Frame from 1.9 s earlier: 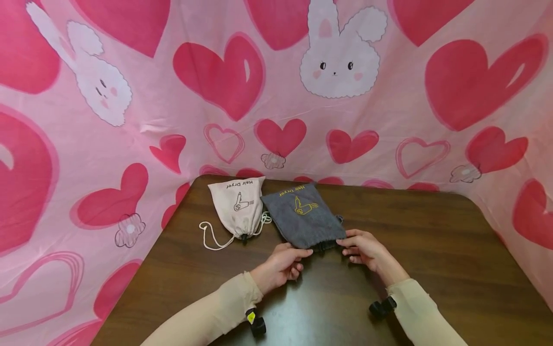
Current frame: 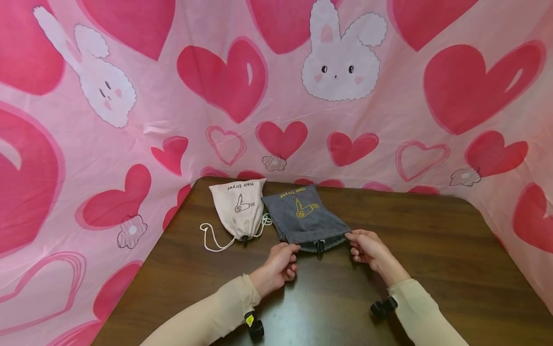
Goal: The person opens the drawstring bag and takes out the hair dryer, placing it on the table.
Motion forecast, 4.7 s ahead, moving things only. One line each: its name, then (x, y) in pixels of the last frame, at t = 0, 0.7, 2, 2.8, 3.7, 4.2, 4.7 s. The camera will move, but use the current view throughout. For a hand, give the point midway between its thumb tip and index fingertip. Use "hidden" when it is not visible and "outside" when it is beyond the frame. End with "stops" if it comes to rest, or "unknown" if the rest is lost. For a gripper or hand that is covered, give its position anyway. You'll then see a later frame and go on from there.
left hand: (298, 252) (291, 244) (293, 258) (283, 241) (279, 222) (280, 215) (277, 201)
right hand: (348, 238) (349, 239) (350, 238) (350, 239) (347, 244) (336, 248) (330, 254)

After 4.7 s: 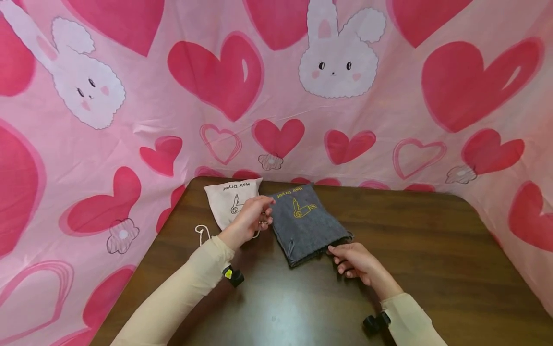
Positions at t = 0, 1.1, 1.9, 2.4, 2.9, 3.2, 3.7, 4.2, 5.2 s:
left hand: (274, 202) (274, 185) (276, 192) (280, 191) (280, 197) (277, 198) (277, 201) stops
right hand: (329, 255) (320, 257) (327, 256) (333, 253) (339, 251) (339, 251) (340, 250) stops

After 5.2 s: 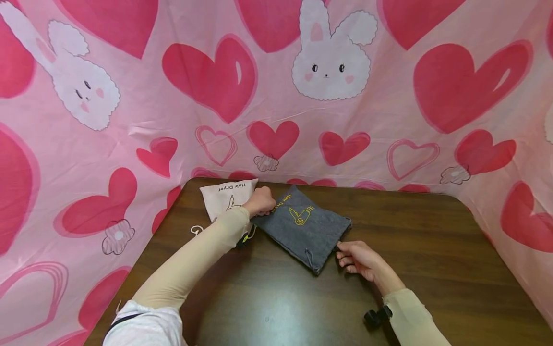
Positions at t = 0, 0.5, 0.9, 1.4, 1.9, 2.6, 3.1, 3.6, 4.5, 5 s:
right hand: (337, 250) (337, 251) (338, 249) (339, 247) (340, 246) (339, 242) (338, 242) (340, 240) (347, 237) (344, 237)

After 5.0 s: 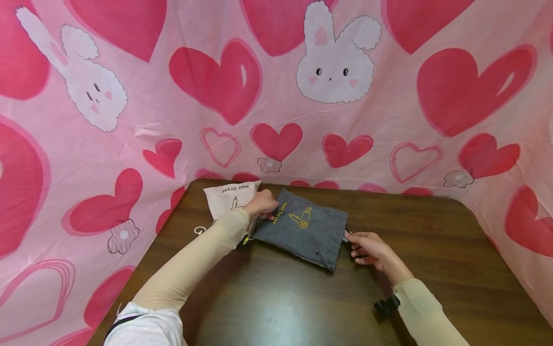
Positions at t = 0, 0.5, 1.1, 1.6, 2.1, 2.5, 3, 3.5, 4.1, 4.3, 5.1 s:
right hand: (346, 240) (344, 234) (344, 235) (344, 236) (347, 234) (348, 236) (350, 235) (350, 235) (351, 235) (352, 235) (357, 236)

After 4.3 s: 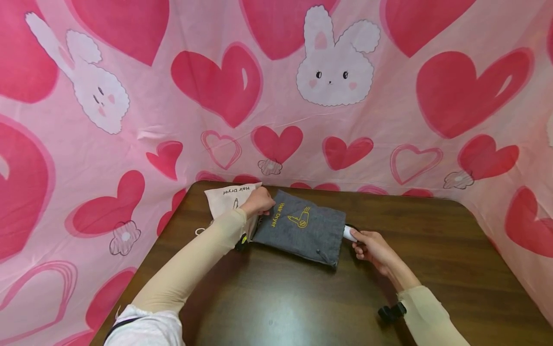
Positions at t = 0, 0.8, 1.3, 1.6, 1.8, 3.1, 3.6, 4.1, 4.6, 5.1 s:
right hand: (353, 236) (357, 237) (360, 237) (362, 238) (362, 238) (361, 237) (363, 237) stops

